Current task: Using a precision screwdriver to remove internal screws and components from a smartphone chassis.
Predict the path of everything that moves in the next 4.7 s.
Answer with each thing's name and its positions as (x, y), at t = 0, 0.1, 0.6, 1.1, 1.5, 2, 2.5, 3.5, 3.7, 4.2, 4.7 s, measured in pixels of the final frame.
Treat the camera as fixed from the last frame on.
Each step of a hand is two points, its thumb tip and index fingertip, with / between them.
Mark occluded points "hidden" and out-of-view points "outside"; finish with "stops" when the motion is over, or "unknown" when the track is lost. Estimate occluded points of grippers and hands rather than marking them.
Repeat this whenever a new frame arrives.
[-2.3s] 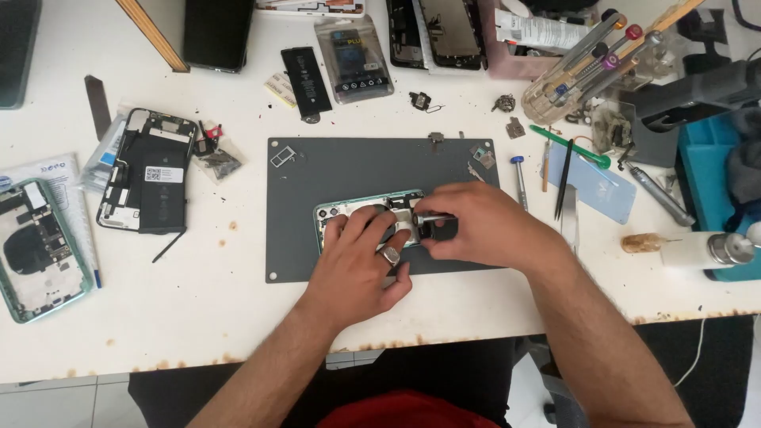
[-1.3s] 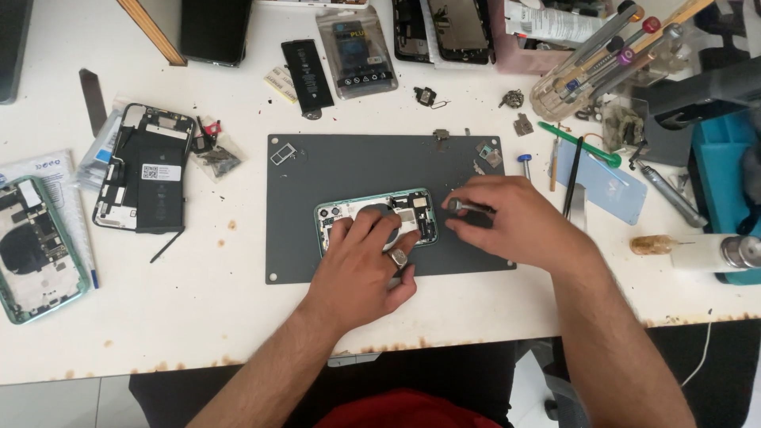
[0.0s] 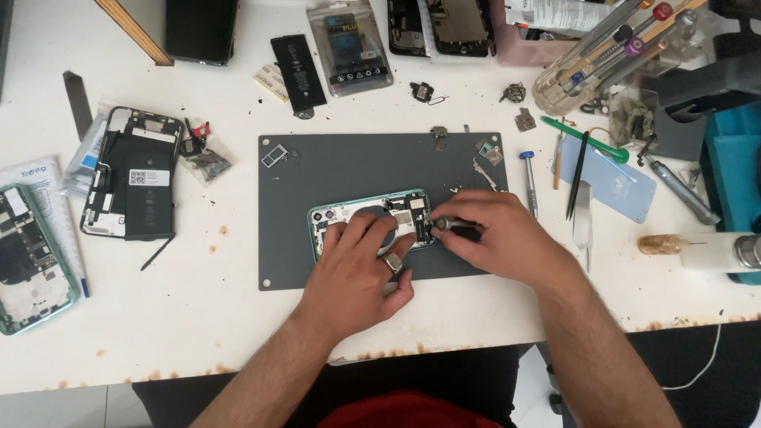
silver precision screwdriver with dark grip: (453, 224) (452, 222) (444, 221) (443, 219) (445, 218) (465, 211) (561, 198) (557, 207) stops
black tweezers: (578, 175) (578, 175) (578, 175) (578, 175) (578, 175) (578, 175) (578, 175) (504, 190) (490, 195) (476, 205) (472, 208)
left hand: (408, 270)/(408, 242) (408, 270)/(409, 242) (408, 271)/(409, 242) (409, 270)/(409, 243) (408, 271)/(408, 245) (408, 271)/(408, 240) (402, 261)/(399, 253) (394, 262)/(400, 254) (395, 263)/(403, 249) (408, 265)/(403, 251) (406, 267)/(412, 237)
right hand: (442, 232)/(428, 216) (442, 231)/(427, 211) (434, 230)/(421, 213) (433, 230)/(419, 213) (433, 230)/(420, 213) (450, 222)/(440, 198) (554, 202)/(577, 226) (489, 202)/(487, 189) (468, 215)/(461, 201) (451, 217)/(440, 211) (449, 218)/(438, 214)

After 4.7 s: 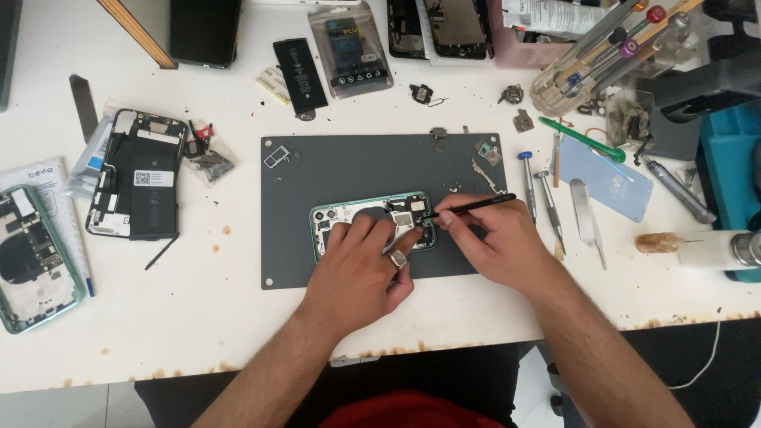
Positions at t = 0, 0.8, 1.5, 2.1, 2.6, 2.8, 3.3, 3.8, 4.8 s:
black tweezers: (471, 206) (468, 213) (465, 218) (463, 218) (471, 212) (471, 211) (471, 209) (474, 210) (574, 181)
left hand: (406, 265)/(412, 236) (406, 265)/(412, 237) (406, 265)/(412, 237) (408, 263)/(408, 241) (405, 264)/(412, 238) (404, 264)/(414, 237) (404, 265)/(410, 246) (406, 261)/(402, 251) (400, 265)/(414, 236)
right hand: (448, 216)/(438, 212) (445, 219)/(436, 218) (442, 220)/(432, 219) (440, 222)/(431, 219) (446, 219)/(436, 215) (447, 220)/(437, 216) (447, 218)/(439, 214) (448, 218)/(440, 214) (575, 201)/(581, 212)

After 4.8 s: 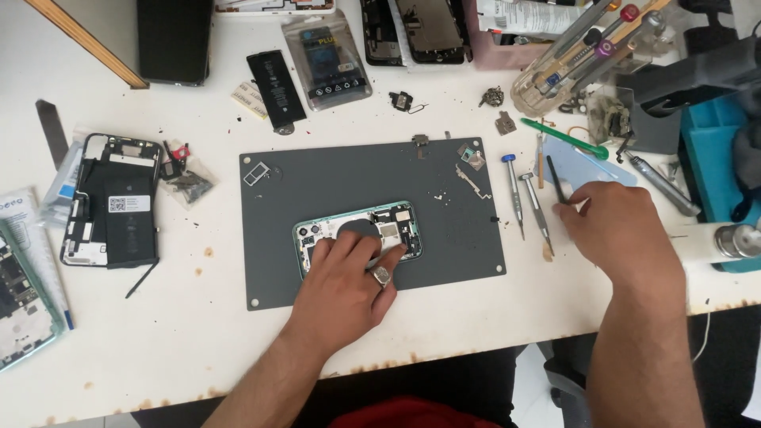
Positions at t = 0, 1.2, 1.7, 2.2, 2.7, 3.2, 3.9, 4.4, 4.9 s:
black tweezers: (556, 184) hidden (550, 201) stops
blue-capped precision screwdriver: (515, 193) (516, 153) (483, 170) (480, 173) (481, 174) (505, 217) (499, 241) (491, 239) (495, 233)
left hand: (388, 278)/(400, 248) (383, 275)/(395, 265) stops
right hand: (559, 204)/(567, 213) (489, 178)/(488, 160) (465, 199)/(510, 131) (464, 201)/(499, 139) (467, 198)/(500, 139) (477, 235)/(542, 188) (474, 255)/(535, 220) (469, 253)/(520, 219) (474, 248)/(529, 212)

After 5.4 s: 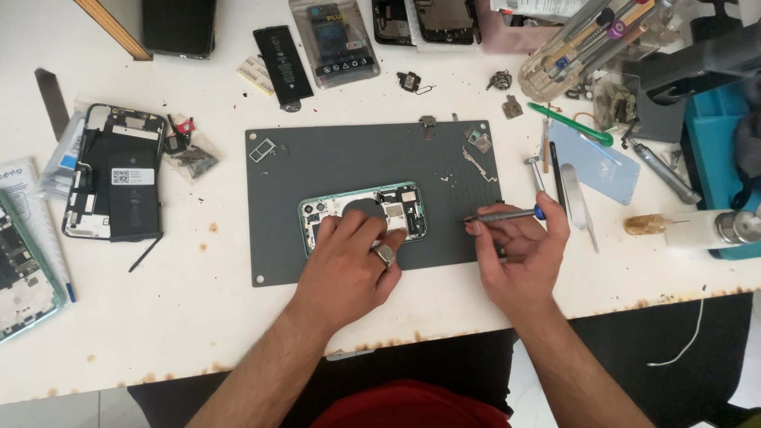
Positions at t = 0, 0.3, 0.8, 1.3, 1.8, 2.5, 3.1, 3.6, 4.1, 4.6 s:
blue-capped precision screwdriver: (505, 215) (479, 222) (460, 225) (454, 225) (447, 230) (435, 240) (439, 244) (440, 239) (439, 240) (447, 243)
left hand: (390, 254)/(398, 241) (392, 254)/(400, 243) (393, 253)/(396, 248) (394, 253)/(390, 252) (394, 253)/(396, 246) (395, 256)/(386, 255) (394, 255)/(399, 243) (394, 253)/(407, 228) stops
right hand: (481, 231)/(539, 195) (453, 242)/(517, 198) (440, 243)/(490, 199) (436, 243)/(481, 202) (433, 244)/(468, 207) (429, 245)/(436, 229) (437, 246)/(436, 236) (439, 242)/(443, 228) (437, 244)/(441, 230) (442, 241)/(450, 226)

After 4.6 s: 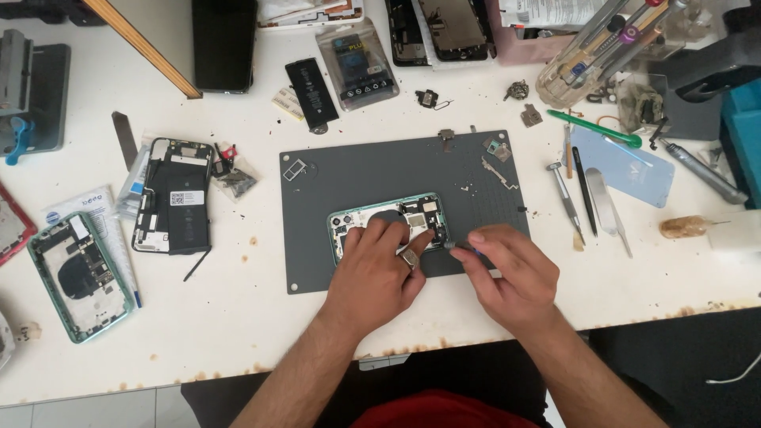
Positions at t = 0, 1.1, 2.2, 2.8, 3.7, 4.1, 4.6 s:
blue-capped precision screwdriver: (465, 248) (460, 241) (444, 238) (501, 218) (529, 217) stops
right hand: (462, 247)/(466, 233) (465, 256)/(475, 235) (451, 246)/(448, 228) (475, 237)/(530, 190) (505, 232)/(560, 189) stops

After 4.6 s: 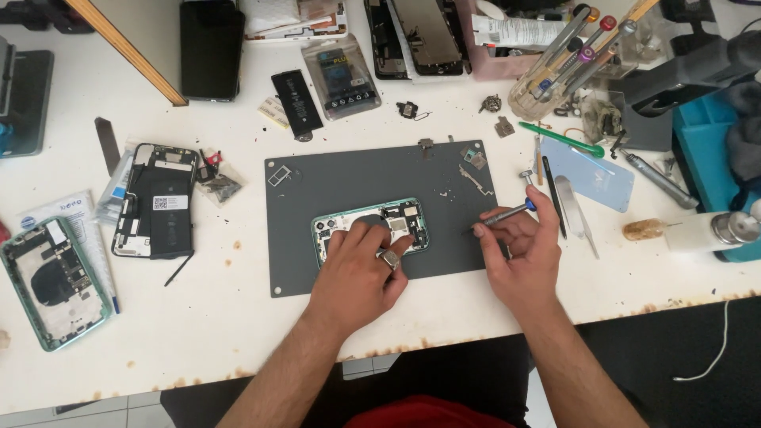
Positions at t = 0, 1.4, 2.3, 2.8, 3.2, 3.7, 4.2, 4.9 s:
blue-capped precision screwdriver: (503, 216) (453, 235) (448, 238) (443, 245) (438, 245) (435, 244) (429, 245) (442, 241)
right hand: (482, 231)/(530, 187) (437, 251)/(469, 213) (437, 251)/(462, 217) (433, 256)/(452, 228) (431, 253)/(444, 226) (431, 251)/(443, 224) (434, 250)/(429, 228) (439, 244)/(442, 225)

